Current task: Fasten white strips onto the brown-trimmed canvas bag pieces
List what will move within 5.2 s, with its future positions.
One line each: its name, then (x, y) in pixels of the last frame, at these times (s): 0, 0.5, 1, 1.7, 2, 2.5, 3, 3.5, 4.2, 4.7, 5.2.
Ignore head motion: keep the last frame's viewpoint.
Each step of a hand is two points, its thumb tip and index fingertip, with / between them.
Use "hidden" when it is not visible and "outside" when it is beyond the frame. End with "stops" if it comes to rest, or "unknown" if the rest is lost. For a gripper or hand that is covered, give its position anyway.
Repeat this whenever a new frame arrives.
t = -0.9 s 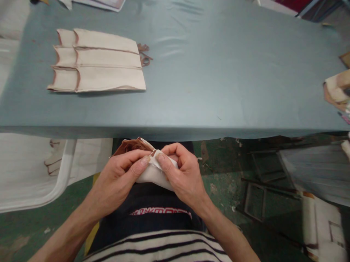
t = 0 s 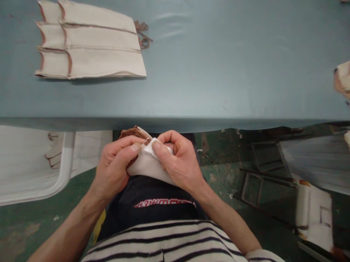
white fabric strip: (150, 148) (153, 145) (164, 159) (162, 171) (175, 177) (180, 208) (165, 212) (141, 229) (167, 188) (167, 183) (163, 179)
brown-trimmed canvas bag piece: (147, 166) (149, 164) (146, 168) (146, 170) (154, 172) (200, 213) (191, 225) (168, 227) (182, 197) (183, 191) (181, 190)
left hand: (144, 144)/(148, 151) (152, 146)/(150, 149) (147, 151)/(144, 156) (151, 153)/(148, 161) (155, 155)/(151, 166) (179, 180)/(149, 188) unknown
right hand: (149, 144)/(156, 150) (151, 143)/(157, 148) (147, 151)/(157, 157) (138, 148)/(154, 157) (144, 154)/(161, 160) (158, 177)/(176, 177) (218, 95)/(177, 138) unknown

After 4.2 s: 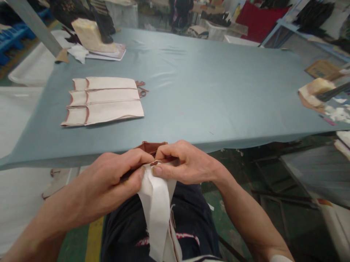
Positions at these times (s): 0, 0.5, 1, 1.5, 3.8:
white fabric strip: (157, 211) (159, 208) (155, 204) (157, 211) (155, 218)
brown-trimmed canvas bag piece: (170, 218) (171, 214) (169, 212) (139, 207) (168, 223)
left hand: (143, 169)/(153, 175) (142, 166)/(160, 167) (145, 176)/(164, 164) unknown
right hand: (149, 174)/(164, 172) (162, 165)/(167, 169) (155, 168)/(161, 171) (144, 171)/(165, 172) (158, 177)/(162, 179)

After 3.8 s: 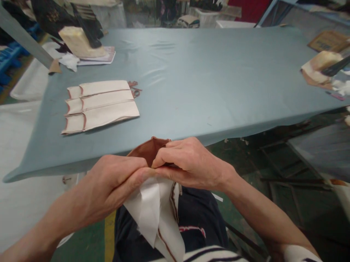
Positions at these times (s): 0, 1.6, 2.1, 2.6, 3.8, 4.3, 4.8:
brown-trimmed canvas bag piece: (163, 215) (111, 182) (109, 216) (140, 199) (149, 208) (143, 209) (142, 212)
right hand: (150, 173)/(156, 174) (116, 209)/(142, 200) (129, 151)/(126, 162) (138, 168)/(154, 172) (143, 180)/(160, 167) (139, 173)/(150, 168) (141, 167)/(148, 170)

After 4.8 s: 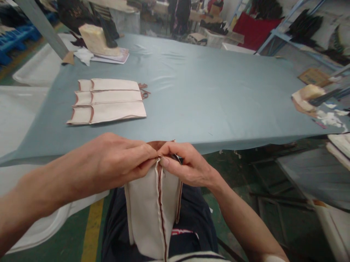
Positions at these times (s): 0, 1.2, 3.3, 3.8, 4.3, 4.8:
brown-trimmed canvas bag piece: (153, 205) (157, 200) (141, 194) (129, 200) (123, 203) (154, 210)
right hand: (155, 162)/(159, 167) (155, 159)/(166, 164) (152, 156)/(157, 136) (133, 198)/(164, 166) (134, 166)/(149, 164) (140, 175)/(145, 177)

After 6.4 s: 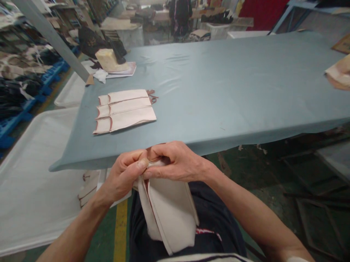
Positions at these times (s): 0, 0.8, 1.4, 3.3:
brown-trimmed canvas bag piece: (167, 204) (158, 193) (149, 188) (170, 196)
right hand: (140, 176)/(158, 167) (150, 182)/(171, 164) (149, 169)/(159, 159) (168, 163)/(176, 174)

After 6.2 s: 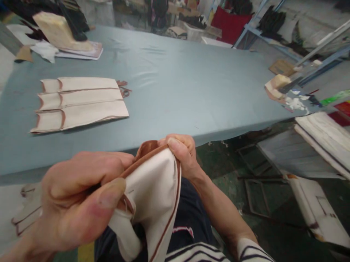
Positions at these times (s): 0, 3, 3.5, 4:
brown-trimmed canvas bag piece: (152, 196) (121, 119) hidden hidden
left hand: (122, 176)/(118, 213) (129, 95)/(124, 104) unknown
right hand: (164, 138)/(176, 158) (179, 123)/(177, 128) (179, 116)/(179, 116) (179, 113)/(180, 119)

